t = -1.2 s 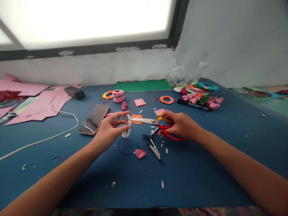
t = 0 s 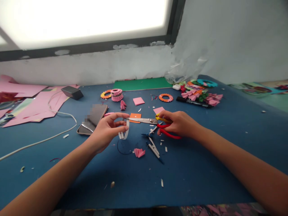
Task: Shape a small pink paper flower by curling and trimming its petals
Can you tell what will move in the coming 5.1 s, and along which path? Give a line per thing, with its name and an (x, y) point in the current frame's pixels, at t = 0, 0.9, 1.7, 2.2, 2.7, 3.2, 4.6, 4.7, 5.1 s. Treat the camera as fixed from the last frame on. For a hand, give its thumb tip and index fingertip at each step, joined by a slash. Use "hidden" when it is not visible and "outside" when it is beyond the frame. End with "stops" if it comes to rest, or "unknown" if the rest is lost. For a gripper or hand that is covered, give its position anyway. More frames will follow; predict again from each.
small pink folded paper flower: (140, 153) (140, 153) (140, 153) (140, 153) (140, 153) (139, 154) (139, 135) stops
small white tape strips: (122, 135) (119, 131) (127, 155) (128, 151) (133, 152) hidden (131, 152) stops
left hand: (130, 127)/(130, 117) (127, 123)/(127, 113) (142, 144)/(147, 128) (138, 139)/(143, 123) (137, 139)/(138, 121) (139, 153)/(145, 141) (143, 143)/(141, 129) stops
right hand: (157, 132)/(158, 120) (163, 116)/(164, 115) (143, 132)/(142, 131) (143, 135)/(142, 135) (145, 132)/(145, 134) (144, 152)/(142, 141) (144, 138)/(142, 138) stops

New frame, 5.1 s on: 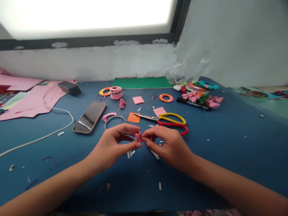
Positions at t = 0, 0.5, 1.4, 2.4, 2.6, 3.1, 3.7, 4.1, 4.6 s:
scissors with red and yellow handles: (159, 119) (159, 119) (159, 119) (159, 120) (159, 120) (168, 110) (165, 125) stops
small pink folded paper flower: (138, 137) (138, 138) (139, 137) (131, 132) (129, 132) (124, 130) (112, 137) (113, 135) (111, 138)
small white tape strips: (130, 154) (130, 154) (132, 155) (126, 146) (125, 148) (120, 147) hidden hidden hidden
left hand: (143, 144)/(140, 130) (143, 143)/(140, 133) (145, 142)/(140, 134) (136, 132)/(134, 122) (133, 132)/(132, 120) (131, 133)/(125, 119) (123, 136)/(119, 126) (121, 134)/(117, 128) (124, 138)/(120, 129)
right hand: (143, 140)/(141, 140) (143, 138)/(141, 138) (144, 136)/(142, 137) (161, 121)/(162, 118) (164, 124)/(166, 120) (165, 117)/(173, 108) (163, 127)/(169, 121) stops

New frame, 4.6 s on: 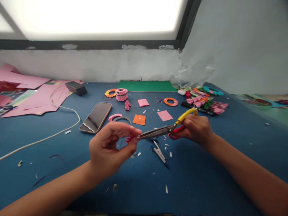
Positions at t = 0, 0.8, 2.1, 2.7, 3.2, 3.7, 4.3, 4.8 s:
scissors with red and yellow handles: (173, 127) (172, 131) (172, 127) (171, 128) (176, 125) (167, 117) (169, 117) (169, 117)
small pink folded paper flower: (131, 138) (134, 143) (129, 141) (129, 141) (129, 140) (139, 133) (140, 136) (145, 138)
silver and blue drawing compass: (157, 148) (157, 148) (157, 148) (157, 148) (157, 148) (157, 148) (158, 147) (205, 162)
left hand: (136, 139)/(136, 130) (137, 143)/(140, 134) (133, 138)/(137, 133) (132, 139)/(134, 135) (133, 138)/(134, 136) (145, 136)/(139, 125) (147, 139)/(141, 125) (148, 140)/(146, 131)
right hand: (171, 131)/(179, 126) (172, 134)/(178, 128) (171, 130)/(181, 126) (170, 130)/(177, 123) (172, 127)/(181, 125) (170, 121)/(171, 115) (165, 134)/(162, 134) (167, 148)/(166, 151)

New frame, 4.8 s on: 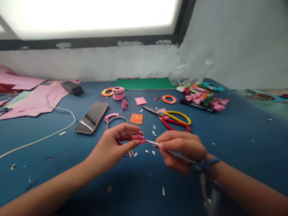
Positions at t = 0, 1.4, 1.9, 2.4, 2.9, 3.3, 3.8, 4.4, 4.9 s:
small pink folded paper flower: (139, 139) (142, 141) (143, 140) (142, 141) (141, 139) (141, 147) (135, 144) (137, 144) (139, 146)
silver and blue drawing compass: hidden hidden (192, 161) (189, 147) (187, 147) (181, 164) (185, 173) (185, 173) (183, 171)
small white tape strips: (131, 153) (132, 156) (131, 156) (132, 157) (131, 159) (134, 159) (134, 160) stops
left hand: (141, 141)/(140, 131) (145, 143)/(143, 127) (144, 144)/(142, 127) (146, 145)/(142, 127) (145, 143)/(143, 128) (143, 144)/(142, 134) (140, 144)/(137, 139) (143, 141)/(137, 137) (143, 143)/(137, 138)

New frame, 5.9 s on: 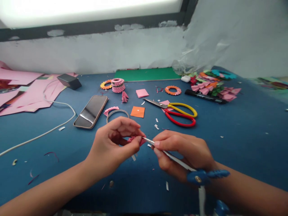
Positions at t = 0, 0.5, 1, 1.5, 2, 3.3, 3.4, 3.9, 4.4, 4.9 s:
small pink folded paper flower: (138, 140) (138, 141) (134, 137) (136, 134) (139, 133) (140, 140) (140, 140) (140, 142) (142, 144) (142, 139)
silver and blue drawing compass: (198, 178) (200, 176) (191, 178) (202, 186) (197, 183) hidden hidden hidden (194, 179) (206, 161)
small white tape strips: (134, 157) (135, 159) (134, 153) (132, 148) (132, 148) (132, 148) (133, 148) (133, 149) (133, 159) (133, 153)
left hand: (144, 137)/(140, 130) (143, 139)/(138, 135) (139, 135)/(124, 137) (140, 130)/(126, 129) (141, 130)/(130, 125) (140, 130)/(136, 132) (140, 129)/(136, 132) (141, 130)/(137, 133) (147, 139)/(139, 133) (143, 133)/(137, 129)

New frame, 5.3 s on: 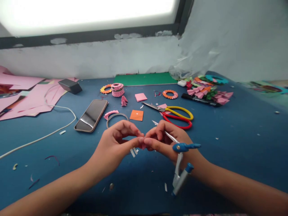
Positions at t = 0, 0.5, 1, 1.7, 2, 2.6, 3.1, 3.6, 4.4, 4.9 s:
small pink folded paper flower: (143, 144) (142, 142) (143, 142) (145, 148) (144, 150) (144, 155) (145, 154) (141, 140) (140, 137) (142, 135)
silver and blue drawing compass: (180, 148) (183, 155) (187, 153) (179, 163) (182, 164) (181, 173) (183, 173) (184, 164) (186, 166) (179, 166)
small white tape strips: (134, 152) (129, 142) hidden hidden hidden hidden hidden (133, 159) (134, 151) (137, 151)
left hand: (145, 138)/(138, 134) (136, 127)/(132, 121) (142, 142)/(140, 129) (145, 150)/(147, 142) (144, 154)/(148, 146) (146, 155)/(152, 147) (144, 154)/(149, 143) (146, 146)/(145, 130) (144, 135)/(141, 125) (145, 135)/(141, 126)
right hand: (145, 143)/(160, 141) (147, 144)/(163, 143) (149, 143)/(164, 143) (151, 146)/(166, 149) (151, 148)/(167, 148) (150, 151)/(167, 159) (151, 157)/(167, 160) (151, 145)/(166, 147) (149, 146)/(166, 149) (142, 153)/(161, 153)

